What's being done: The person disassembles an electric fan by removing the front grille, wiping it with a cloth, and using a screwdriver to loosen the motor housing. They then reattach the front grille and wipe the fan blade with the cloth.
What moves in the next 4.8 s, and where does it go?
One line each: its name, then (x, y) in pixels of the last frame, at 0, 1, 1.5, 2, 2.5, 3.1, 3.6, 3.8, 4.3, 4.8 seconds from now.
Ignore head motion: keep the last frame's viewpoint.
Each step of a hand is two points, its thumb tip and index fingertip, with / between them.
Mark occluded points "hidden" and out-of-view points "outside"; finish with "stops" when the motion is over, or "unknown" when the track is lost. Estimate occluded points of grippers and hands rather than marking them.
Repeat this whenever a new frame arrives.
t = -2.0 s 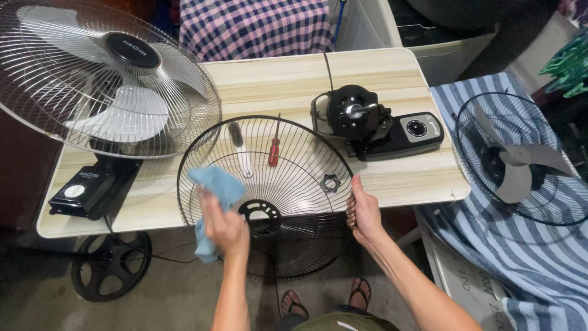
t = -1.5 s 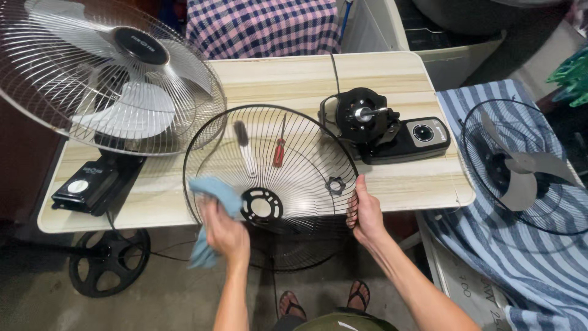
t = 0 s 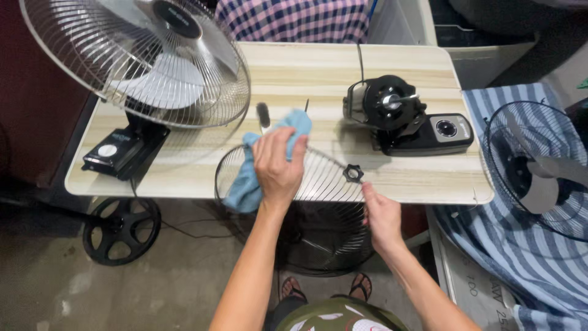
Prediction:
black wire fan grille: (296, 210) (284, 191) (287, 186) (279, 187) (275, 197) (279, 196) (281, 194) (277, 198) (295, 190) (299, 213)
light blue cloth: (262, 161) (253, 218) (226, 223) (229, 169) (255, 192) (216, 197) (228, 207) (217, 208) (197, 196) (210, 172)
left hand: (305, 140)/(293, 133) (295, 227)/(292, 220) (237, 231)/(228, 227) (268, 159)/(266, 153) (264, 207)/(259, 194) (240, 212)/(236, 196) (261, 221)/(262, 207) (252, 214)/(250, 205) (195, 194)/(188, 189) (197, 186)/(212, 193)
right hand: (366, 184)/(365, 210) (367, 196)/(356, 218) (369, 195)/(357, 216) (362, 197)/(350, 220) (360, 197)/(351, 221) (363, 194)/(354, 218) (365, 193)/(356, 217) (361, 193)/(353, 217) (383, 195)/(372, 219) (396, 203)/(391, 226)

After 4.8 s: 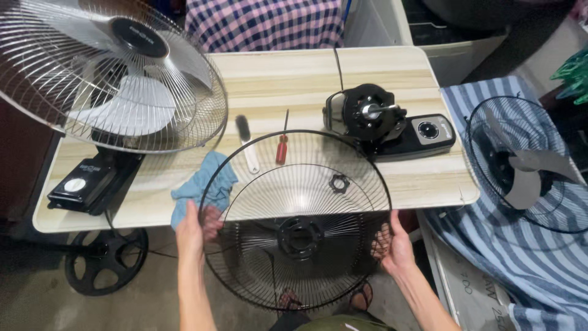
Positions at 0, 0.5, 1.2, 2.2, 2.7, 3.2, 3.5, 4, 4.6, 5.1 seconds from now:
black wire fan grille: (298, 223) (252, 178) (186, 160) (403, 119) (382, 128) (374, 124) (366, 124) (373, 121) stops
light blue cloth: (204, 188) (216, 188) stops
left hand: (192, 201)/(208, 207) (173, 244)/(143, 240) (282, 257)/(231, 247) (307, 168)/(314, 146) (294, 151)/(303, 136) (290, 152)/(297, 137) (282, 157)/(288, 144) (290, 154)/(298, 140) (295, 152)/(300, 139) (268, 144)/(300, 136)
right hand: (397, 210)/(392, 234) (376, 165)/(369, 188) (352, 232)/(344, 205) (395, 154)/(406, 136) (377, 150)/(407, 112) (376, 151)/(398, 112) (376, 148)/(394, 109) (380, 150)/(399, 106) stops

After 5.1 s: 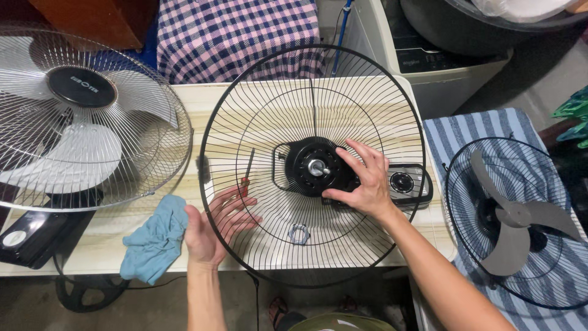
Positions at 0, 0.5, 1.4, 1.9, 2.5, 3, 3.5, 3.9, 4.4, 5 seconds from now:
black plastic lock nut: (299, 234) (299, 234) (299, 234) (299, 234) (299, 234) (299, 234) (299, 234) (299, 234) (253, 230) (330, 174)
left hand: (190, 207)/(237, 188) (259, 175)/(277, 171) (274, 164)/(273, 152) (264, 162)/(274, 151) (259, 164)/(275, 156) (266, 161)/(275, 156) (269, 166)/(276, 159) (276, 185)/(282, 176) (265, 230)/(252, 219) (346, 189)/(326, 159)
right hand: (325, 198)/(339, 151) (325, 199)/(331, 154) (317, 197)/(339, 147) (311, 198)/(333, 148) (311, 199)/(333, 150) (311, 197)/(336, 151) (312, 199)/(325, 149) (313, 198)/(330, 148) (314, 201)/(331, 149) (325, 190)/(332, 150)

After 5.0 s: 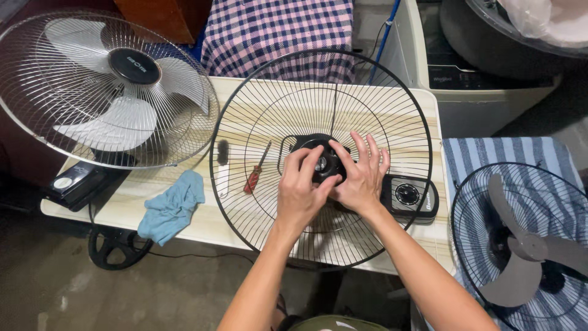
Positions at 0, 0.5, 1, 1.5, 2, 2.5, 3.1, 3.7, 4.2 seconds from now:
left hand: (336, 179)/(318, 147) (329, 178)/(319, 150) (302, 177)/(291, 151) (245, 174)/(261, 171) (276, 171)/(278, 168) (230, 159)/(238, 158) (235, 151)/(226, 143) (328, 177)/(313, 150) (332, 175)/(314, 153)
right hand: (322, 182)/(332, 144) (322, 183)/(331, 144) (314, 189)/(330, 144) (312, 187)/(328, 145) (311, 189)/(326, 145) (312, 186)/(328, 141) (314, 187)/(329, 142) (321, 183)/(328, 142) (321, 182)/(327, 143)

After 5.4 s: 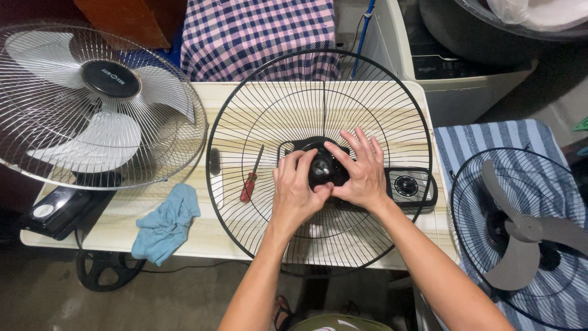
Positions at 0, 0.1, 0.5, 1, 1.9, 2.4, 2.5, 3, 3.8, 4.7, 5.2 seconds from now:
left hand: (327, 186)/(313, 152) (325, 184)/(314, 153) (328, 184)/(313, 157) (325, 183)/(312, 155) (319, 182)/(311, 158) (326, 183)/(313, 153) (326, 183)/(313, 153) (325, 182)/(312, 154) (324, 184)/(313, 153) (318, 183)/(304, 154) (299, 171)/(297, 146)

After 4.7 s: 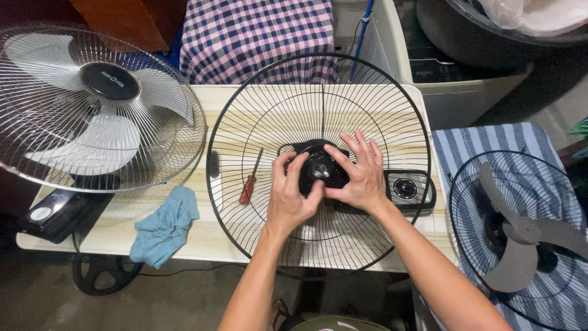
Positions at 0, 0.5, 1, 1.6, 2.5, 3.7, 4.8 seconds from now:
left hand: (318, 185)/(304, 157) (299, 173)/(297, 148) (297, 175)/(299, 148) (296, 176)/(297, 147) (331, 186)/(310, 160) (328, 184)/(317, 154) (331, 183)/(320, 155)

